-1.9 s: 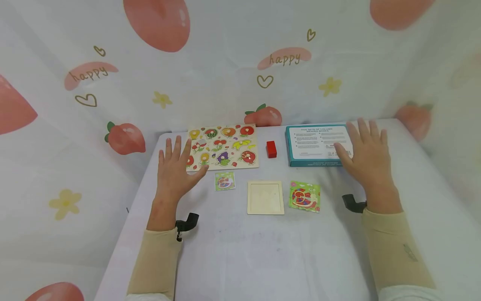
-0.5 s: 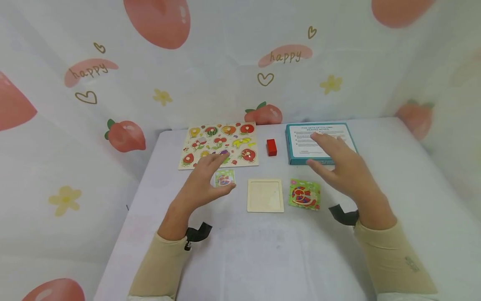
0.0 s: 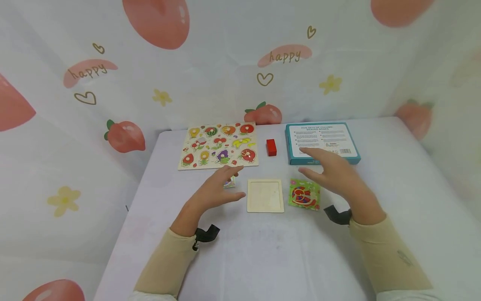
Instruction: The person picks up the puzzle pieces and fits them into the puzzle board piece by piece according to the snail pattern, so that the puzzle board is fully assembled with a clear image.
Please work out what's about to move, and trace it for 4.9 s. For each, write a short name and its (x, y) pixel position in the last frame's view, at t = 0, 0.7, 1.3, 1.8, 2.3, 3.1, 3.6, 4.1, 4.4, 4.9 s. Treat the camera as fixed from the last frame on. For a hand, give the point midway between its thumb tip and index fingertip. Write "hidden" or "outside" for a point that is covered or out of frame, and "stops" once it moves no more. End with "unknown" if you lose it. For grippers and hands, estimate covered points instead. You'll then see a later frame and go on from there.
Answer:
green corner puzzle piece with pink flower: (295, 184) (295, 184) (295, 184) (294, 183) (293, 182) (291, 171) (282, 168) (269, 172) (261, 176) (254, 185)
left hand: (242, 182) (246, 192) (248, 196) stops
right hand: (299, 161) (293, 172) (292, 183) (294, 186) (294, 186) (291, 174) (282, 170) (269, 175) (261, 178) (254, 186)

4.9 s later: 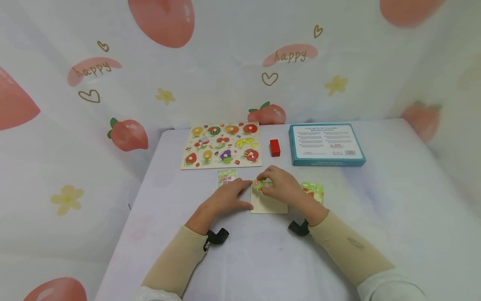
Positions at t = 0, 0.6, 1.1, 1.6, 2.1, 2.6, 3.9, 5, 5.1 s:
green edge puzzle piece with red tab: hidden hidden hidden hidden hidden (308, 186) (307, 185) (310, 169) (308, 169)
right hand: (258, 187) (256, 191) (256, 193) (260, 186) (278, 172) (301, 166) (306, 191) (308, 172) (307, 172)

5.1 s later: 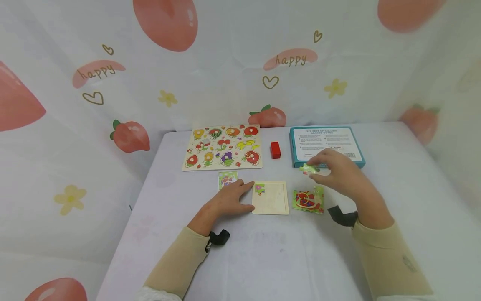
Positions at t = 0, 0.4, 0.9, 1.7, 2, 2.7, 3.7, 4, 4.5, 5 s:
green edge puzzle piece with red tab: (308, 170) (300, 166) (283, 172) (269, 182) (269, 184) (268, 188) stops
right hand: (308, 173) (300, 170) (281, 175) (267, 185) (267, 188) (266, 195) (282, 181) (291, 177) (306, 171) (315, 179)

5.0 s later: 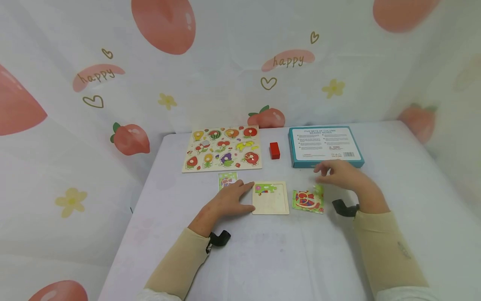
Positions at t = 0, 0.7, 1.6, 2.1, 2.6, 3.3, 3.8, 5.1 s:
light green corner puzzle piece: (319, 190) (319, 190) (328, 171) (326, 160) (308, 163) (285, 173) (279, 182) (279, 188)
right hand: (314, 179) (318, 194) (327, 171) (325, 157) (309, 162) (284, 174) (277, 183) (279, 192)

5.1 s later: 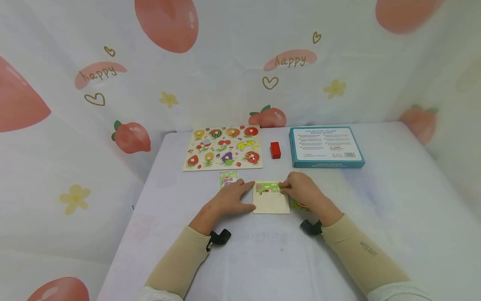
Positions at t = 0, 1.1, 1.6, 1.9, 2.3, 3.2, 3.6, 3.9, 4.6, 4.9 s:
green edge puzzle piece with red snail shell: (299, 195) (299, 195) (299, 195) (298, 194) (297, 193) (300, 185) (306, 173) (305, 164) (277, 172) (268, 178)
right hand: (279, 191) (289, 190) (295, 196) (294, 197) (294, 194) (296, 186) (302, 172) (300, 166) (271, 173) (262, 179)

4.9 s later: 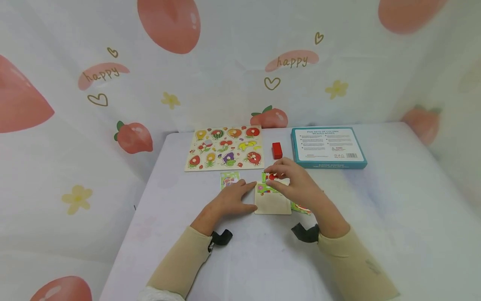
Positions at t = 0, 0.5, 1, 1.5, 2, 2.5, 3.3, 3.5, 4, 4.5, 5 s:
green edge puzzle piece with red snail shell: (269, 178) (264, 186) (263, 193) stops
right hand: (264, 180) (257, 187) (259, 195) (259, 201) (260, 202) (260, 197) (271, 183) (279, 178) (293, 172) (308, 173) (315, 180)

